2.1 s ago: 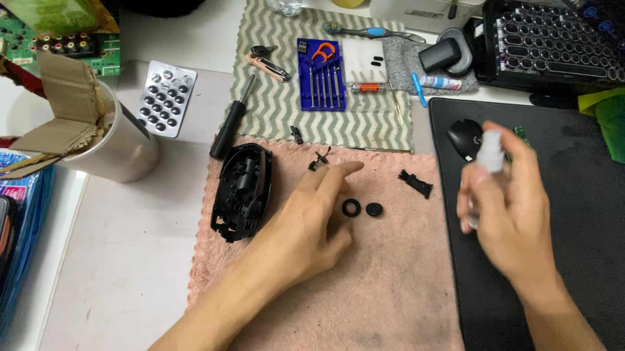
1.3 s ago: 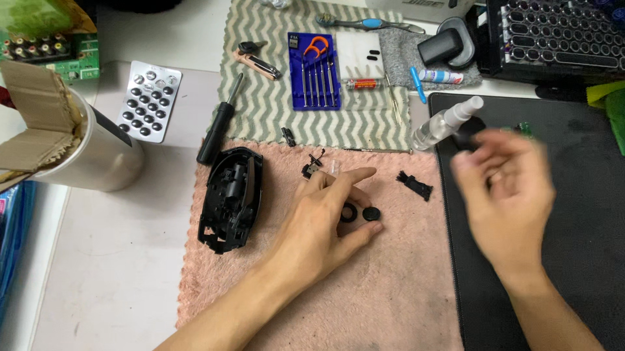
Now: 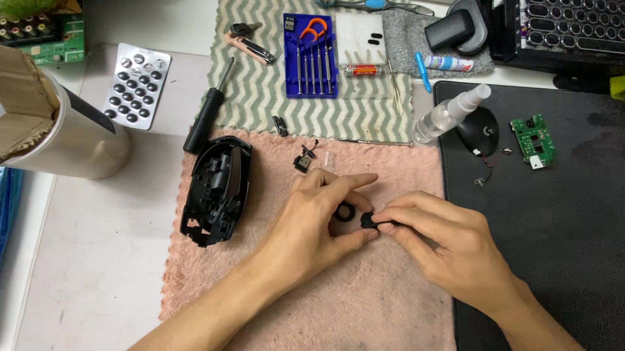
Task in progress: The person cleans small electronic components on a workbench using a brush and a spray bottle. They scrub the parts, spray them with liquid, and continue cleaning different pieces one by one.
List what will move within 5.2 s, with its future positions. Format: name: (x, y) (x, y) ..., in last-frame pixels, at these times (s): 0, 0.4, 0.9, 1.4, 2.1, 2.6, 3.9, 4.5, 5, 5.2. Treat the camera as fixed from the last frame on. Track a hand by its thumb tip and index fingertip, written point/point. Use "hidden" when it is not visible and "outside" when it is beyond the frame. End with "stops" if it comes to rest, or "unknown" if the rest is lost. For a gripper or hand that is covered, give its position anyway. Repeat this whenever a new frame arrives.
small black cleaning brush: (391, 222) (391, 228) (388, 226) (396, 212) (397, 224) (400, 217) (396, 219) (399, 215) (398, 207) (400, 212)
left hand: (376, 238)/(377, 180) (370, 243)/(375, 168) (370, 238)/(373, 167) (373, 239)/(373, 164) (373, 238)/(374, 165) (374, 239)/(375, 164) (371, 240)/(375, 175) (369, 240)/(375, 174) (368, 238)/(376, 174) (368, 230)/(373, 164)
right hand: (387, 226)/(374, 218) (391, 236)/(376, 227) (384, 232)/(372, 222) (395, 213)/(388, 205) (384, 216)/(374, 210) (394, 207)/(381, 211) (392, 218)/(381, 214) (398, 207)/(387, 206) (406, 196)/(390, 200) (402, 207)/(388, 203)

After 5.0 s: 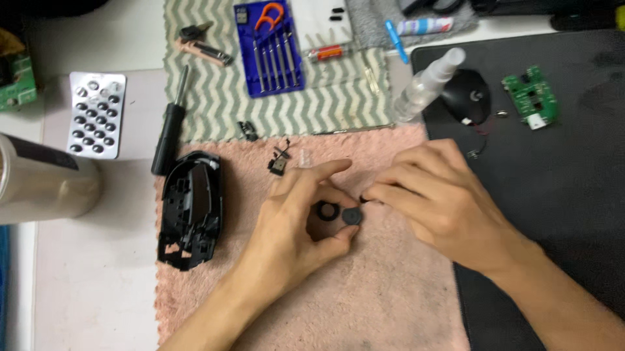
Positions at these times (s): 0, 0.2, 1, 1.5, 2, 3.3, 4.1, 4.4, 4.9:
small black cleaning brush: (379, 199) (380, 205) (384, 236) (368, 233) (377, 218) (378, 219) (383, 219) (371, 224) (375, 222)
left hand: (354, 235)/(350, 167) (351, 227)/(344, 158) (358, 242)/(326, 157) (352, 230)/(307, 154) (355, 229)/(313, 149) (355, 230)/(335, 149) (355, 230)/(315, 144) stops
right hand: (388, 185)/(371, 191) (382, 199)/(368, 196) (371, 245)/(378, 236) (355, 239)/(359, 227) (360, 223)/(373, 216) (361, 224)/(361, 217) (369, 220)/(375, 214) (359, 228)/(361, 218) (363, 220)/(366, 218)

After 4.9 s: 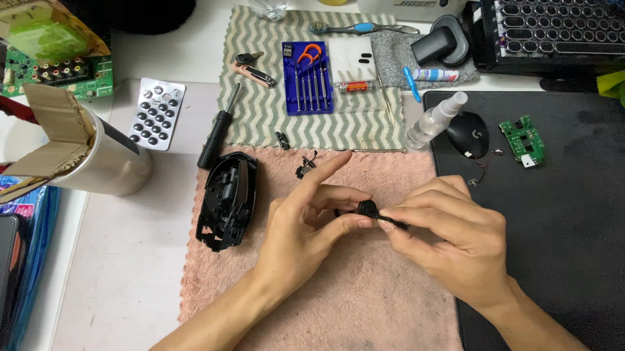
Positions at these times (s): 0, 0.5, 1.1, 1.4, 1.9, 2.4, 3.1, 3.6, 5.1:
small black cleaning brush: (390, 220) (390, 225) (411, 216) (418, 221) (404, 211) (395, 209) (418, 187) (396, 208) (400, 212)
left hand: (370, 223)/(348, 154) (374, 232)/(364, 162) (370, 226)/(357, 155) (370, 228)/(365, 166) (371, 228)/(379, 188) (373, 230)/(379, 206) (370, 225)/(378, 190) (372, 232)/(379, 201) (372, 232)/(375, 213)
right hand: (379, 218)/(382, 216) (385, 226)/(382, 220) (419, 216)/(407, 213) (405, 226)/(416, 217) (395, 220)/(403, 201) (397, 208)/(391, 202) (414, 188)/(418, 176) (402, 214)/(396, 210) (392, 220)/(398, 208)

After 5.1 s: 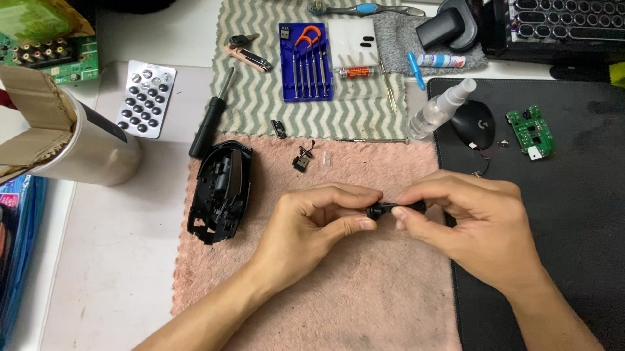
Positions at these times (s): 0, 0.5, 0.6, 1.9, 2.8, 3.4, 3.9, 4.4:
small black cleaning brush: (401, 207) (389, 198) (385, 206) (387, 203) (392, 197) (389, 202) (388, 209) (387, 210)
black mouse scroll wheel: (374, 211) (364, 196) (362, 195) (363, 201) (368, 199) (369, 202) (368, 207) (368, 208)
left hand: (372, 227)/(375, 207) (363, 215)/(361, 189) (360, 213)/(359, 188) (365, 217)/(364, 191) (367, 220)/(367, 195) (362, 215)/(374, 189) (367, 218)/(377, 194) (369, 219)/(378, 194)
right hand: (393, 214)/(399, 202) (386, 212)/(392, 207) (382, 219)/(386, 213) (387, 209)/(393, 206) (387, 204)/(397, 208) (389, 203)/(386, 195) (386, 208)/(377, 214) (385, 213)/(376, 215)

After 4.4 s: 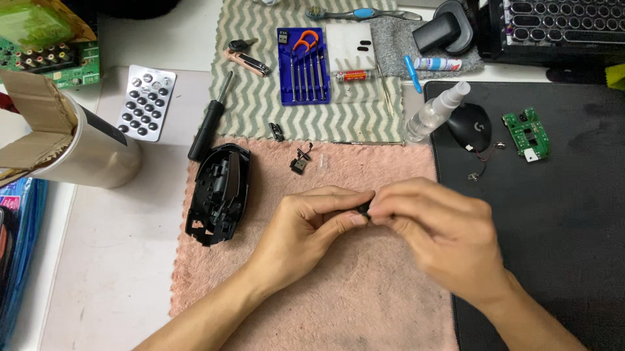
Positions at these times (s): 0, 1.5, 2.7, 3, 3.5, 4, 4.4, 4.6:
small black cleaning brush: (383, 211) (392, 208) (421, 194) (415, 196) (400, 209) (393, 207) stops
black mouse scroll wheel: (364, 209) (361, 208) (352, 203) (355, 207) (366, 211) (365, 210) stops
left hand: (365, 220)/(374, 195) (366, 225)/(362, 192) (358, 227)/(350, 175) (361, 231)/(353, 176) (366, 233)/(363, 183) (365, 226)/(367, 181) (362, 220)/(365, 173) (361, 219)/(365, 173)
right hand: (381, 213)/(372, 216) (392, 216)/(389, 205) (408, 198)/(405, 183) (406, 203)/(411, 187) (391, 219)/(401, 202) (382, 213)/(391, 200) (385, 214)/(392, 201) (383, 213)/(387, 204)

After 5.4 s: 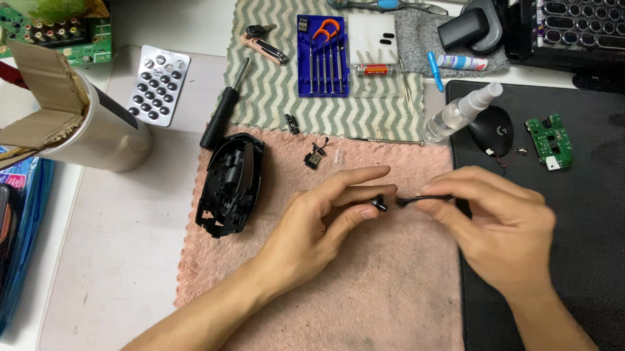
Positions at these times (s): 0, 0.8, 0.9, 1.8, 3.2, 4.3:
small black cleaning brush: (426, 199) (406, 206) (412, 215) (411, 210) (449, 184) (443, 192)
left hand: (376, 212)/(387, 172) (380, 218)/(392, 185) (380, 221)/(393, 192) (379, 222)/(389, 181) (379, 222)/(387, 180) (386, 231)/(384, 194)
right hand: (416, 203)/(425, 189) (396, 214)/(402, 204) (396, 217)/(399, 209) (407, 211)/(401, 211) (444, 180)/(454, 168) (445, 197)/(450, 184)

